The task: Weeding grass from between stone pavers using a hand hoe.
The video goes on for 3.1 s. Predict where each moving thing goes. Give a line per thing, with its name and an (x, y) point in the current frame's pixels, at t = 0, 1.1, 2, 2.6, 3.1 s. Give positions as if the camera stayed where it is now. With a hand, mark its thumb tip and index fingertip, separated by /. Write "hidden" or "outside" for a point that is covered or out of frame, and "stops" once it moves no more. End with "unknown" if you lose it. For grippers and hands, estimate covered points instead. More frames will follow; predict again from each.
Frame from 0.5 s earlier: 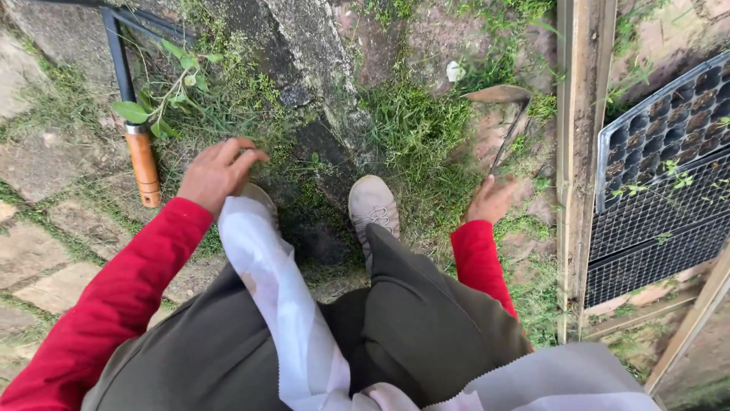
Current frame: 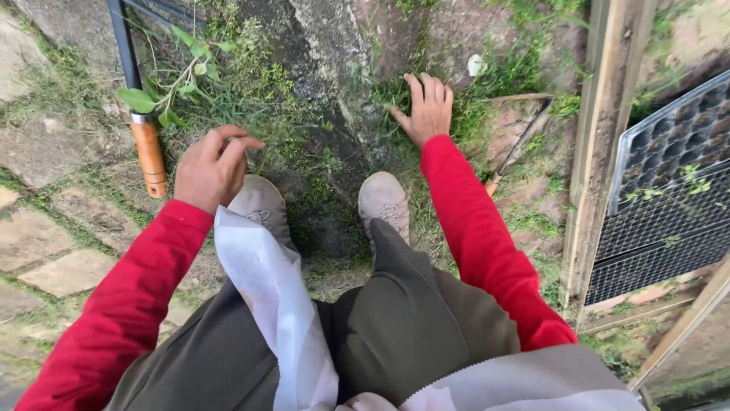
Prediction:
clump of green grass: (420, 114) (423, 110) (453, 112) (460, 181) (405, 50)
left hand: (242, 155)/(258, 148) (292, 114)/(314, 103) (291, 117)/(305, 110) (287, 117)/(295, 104) (330, 151)/(303, 57)
right hand: (389, 107)/(412, 74) (418, 100)/(433, 90) (442, 124)/(489, 119) (480, 192)/(474, 170) (427, 5)/outside

